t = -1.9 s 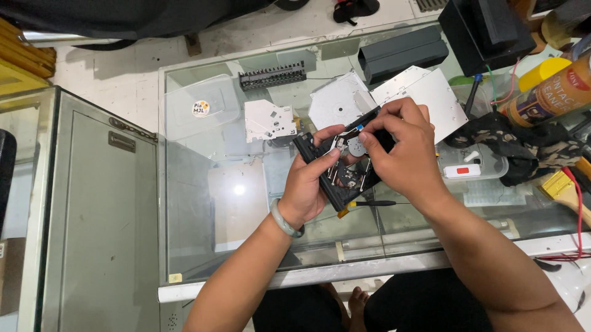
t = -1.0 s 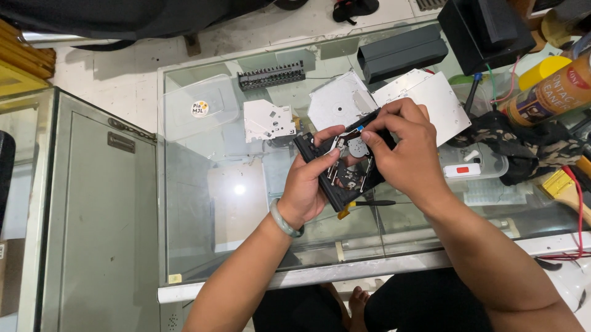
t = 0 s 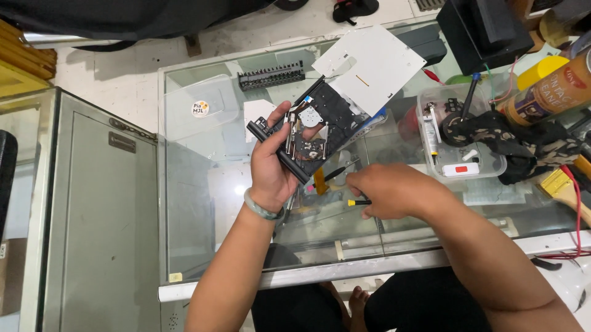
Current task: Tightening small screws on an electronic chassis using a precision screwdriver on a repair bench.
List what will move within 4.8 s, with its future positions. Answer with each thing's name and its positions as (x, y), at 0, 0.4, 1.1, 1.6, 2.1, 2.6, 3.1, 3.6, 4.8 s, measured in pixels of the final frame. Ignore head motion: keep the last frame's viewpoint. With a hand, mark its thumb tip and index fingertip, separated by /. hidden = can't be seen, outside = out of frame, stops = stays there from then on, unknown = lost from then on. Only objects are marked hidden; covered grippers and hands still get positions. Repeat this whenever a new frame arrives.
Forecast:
black optical drive chassis with silver cover: (331, 120) (336, 123) (378, 163) (377, 161) (375, 164) (375, 162) (373, 161) (371, 157) (376, 161)
black precision screwdriver with yellow cap: (364, 202) (373, 204) (420, 100) (412, 131) (386, 146) (390, 140) (381, 147) (398, 136) (389, 145)
small round silver spindle motor: (310, 116) (317, 120) (359, 156) stops
left hand: (288, 128)/(289, 107) (295, 131)/(296, 108) (337, 153)/(348, 134) (334, 151)/(343, 134) stops
right hand: (367, 215)/(362, 196) (366, 209)/(364, 209) (424, 89)/(417, 96) (391, 130)/(387, 130) (378, 150)/(370, 139) (382, 142)/(380, 134) (374, 150)/(374, 140) (379, 133)/(389, 139) (380, 134)/(373, 133)

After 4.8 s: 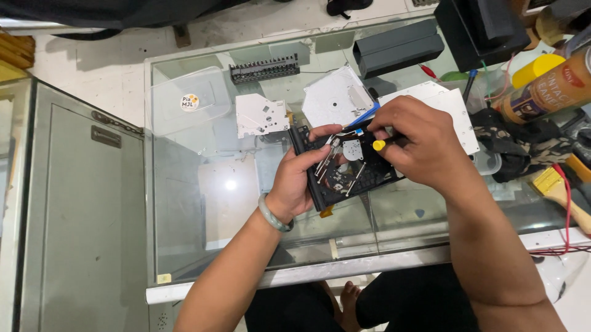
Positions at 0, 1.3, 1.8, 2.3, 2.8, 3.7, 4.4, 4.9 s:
black precision screwdriver with yellow cap: (386, 143) (374, 144) stops
small round silver spindle motor: (352, 150) (357, 152) (359, 154) (360, 156) (361, 157) (365, 161) (363, 160) (347, 174)
left hand: (329, 147)/(337, 127) (335, 148)/(343, 129) (338, 151)/(346, 130) (342, 154)/(350, 134) (342, 156)/(350, 136) (346, 161)/(357, 144) (344, 159)/(355, 141) (345, 158)/(354, 140)
right hand: (377, 131)/(370, 130) (371, 140)/(361, 140) (371, 144)/(367, 140) (374, 146)/(368, 139) (379, 146)/(369, 141) (379, 150)/(375, 141) (376, 150)/(369, 139) (378, 148)/(375, 139)

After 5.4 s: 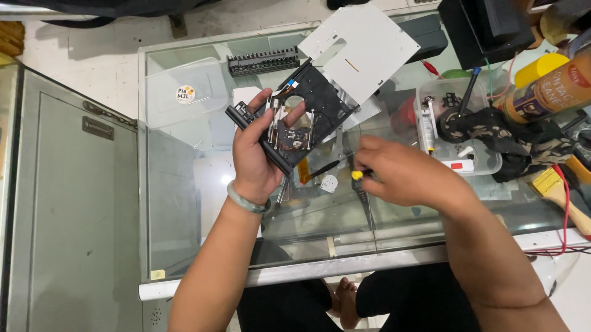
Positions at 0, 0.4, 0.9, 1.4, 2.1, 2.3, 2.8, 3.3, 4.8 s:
black optical drive chassis with silver cover: (319, 106) (318, 104) (324, 107) (336, 113) (358, 122) (357, 121) (355, 125) (349, 129) (315, 106)
black precision screwdriver with yellow cap: (362, 173) (358, 166) (344, 190) (367, 201) (372, 148) (371, 148) (367, 155) (362, 159) (347, 173)
small round silver spindle motor: (329, 184) (329, 184) (329, 184) (342, 214) (350, 134) (348, 135) (346, 135) (342, 134) (294, 103)
left hand: (272, 115)/(272, 94) (271, 114)/(271, 92) (276, 116)/(277, 93) (292, 125)/(293, 102) (324, 145)/(323, 119) (324, 143)/(321, 116) (323, 143)/(321, 117) (328, 147)/(323, 119) (272, 117)/(274, 88)
right hand: (367, 183)/(370, 176) (357, 171)/(353, 170) (339, 200)/(334, 174) (344, 228)/(341, 204) (343, 140)/(362, 127) (342, 142)/(361, 129) (340, 144)/(356, 130) (350, 137)/(349, 131) (354, 179)/(348, 172)

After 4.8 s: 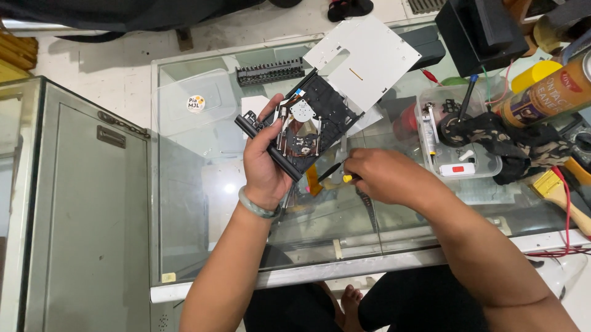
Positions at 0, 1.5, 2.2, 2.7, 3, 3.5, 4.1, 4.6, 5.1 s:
black optical drive chassis with silver cover: (321, 113) (322, 183) (344, 209) (354, 214) stops
black precision screwdriver with yellow cap: (353, 177) (449, 110) (420, 112) (412, 117) (396, 113) (389, 117) stops
small round silver spindle motor: (302, 111) (302, 179) (324, 204) (335, 210) stops
blue plastic pry tool: (320, 110) (320, 110) (320, 110) (320, 110) (320, 110) (331, 117) (312, 111) (322, 108) (322, 108)
left hand: (281, 124)/(282, 96) (279, 179)/(286, 159) (275, 196)/(282, 198) (282, 201)/(276, 232) (305, 155)/(313, 139) (318, 108)/(325, 107) (306, 121)/(303, 107) (325, 123)/(322, 125) (318, 120)/(318, 126)
right hand: (360, 183)/(353, 177) (416, 122)/(420, 122) (394, 116)/(400, 123) (389, 123)/(392, 127) (389, 114)/(390, 113) stops

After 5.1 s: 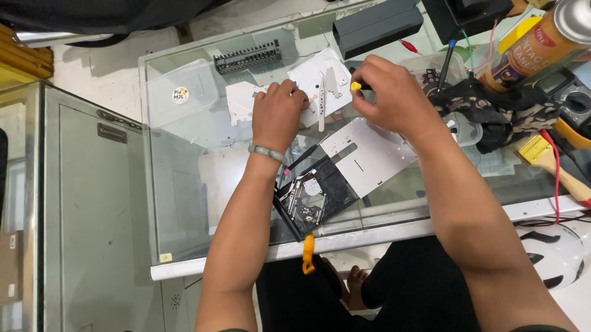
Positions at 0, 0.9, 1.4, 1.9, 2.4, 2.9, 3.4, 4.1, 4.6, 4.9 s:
black precision screwdriver with yellow cap: (361, 87) (360, 87) (359, 89) (349, 95) (349, 96) (346, 99) (344, 102) (340, 113) (340, 114) (334, 123)
blue plastic pry tool: (300, 88) (299, 86) (293, 106) stops
left hand: (298, 101)/(299, 107) (303, 106)/(306, 105) (277, 97)/(280, 97) (208, 154)/(209, 153) (206, 148)/(207, 146) (186, 145)/(190, 145) (164, 142)/(171, 130) (177, 129)/(181, 125) (180, 127)/(173, 120) (181, 123)/(177, 117)
right hand: (358, 92)/(357, 86) (356, 93)/(355, 86) (356, 97)/(354, 88) (347, 103)/(347, 94) (348, 105)/(348, 96) (345, 108)/(344, 100) (344, 111)/(342, 103) (338, 122)/(338, 113) (338, 122)/(338, 115) (334, 132)/(334, 124)

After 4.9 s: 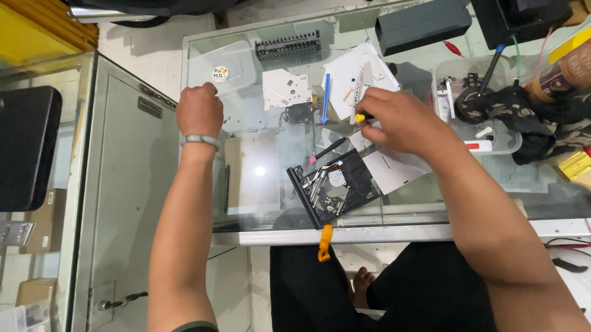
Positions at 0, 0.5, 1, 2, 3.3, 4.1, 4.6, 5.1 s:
black precision screwdriver with yellow cap: (365, 117) (355, 133) (365, 119) (364, 117) (368, 146) (397, 122) (392, 122) (387, 127)
tiny screw: hidden hidden hidden (345, 129) hidden (341, 134) (340, 131) (333, 124)
left hand: (214, 104)/(211, 98) (303, 129)/(306, 116) (300, 135)/(309, 120) (340, 130)/(342, 125) (328, 122)/(329, 122) (335, 132)/(338, 131) (335, 131)/(339, 130) (332, 126)/(335, 124)
right hand: (363, 126)/(365, 118) (358, 140)/(352, 135) (359, 128)/(360, 125) (348, 131)/(349, 133) (351, 148)/(335, 152) (395, 124)/(376, 125) (387, 124)/(374, 122) (373, 134)/(365, 124)

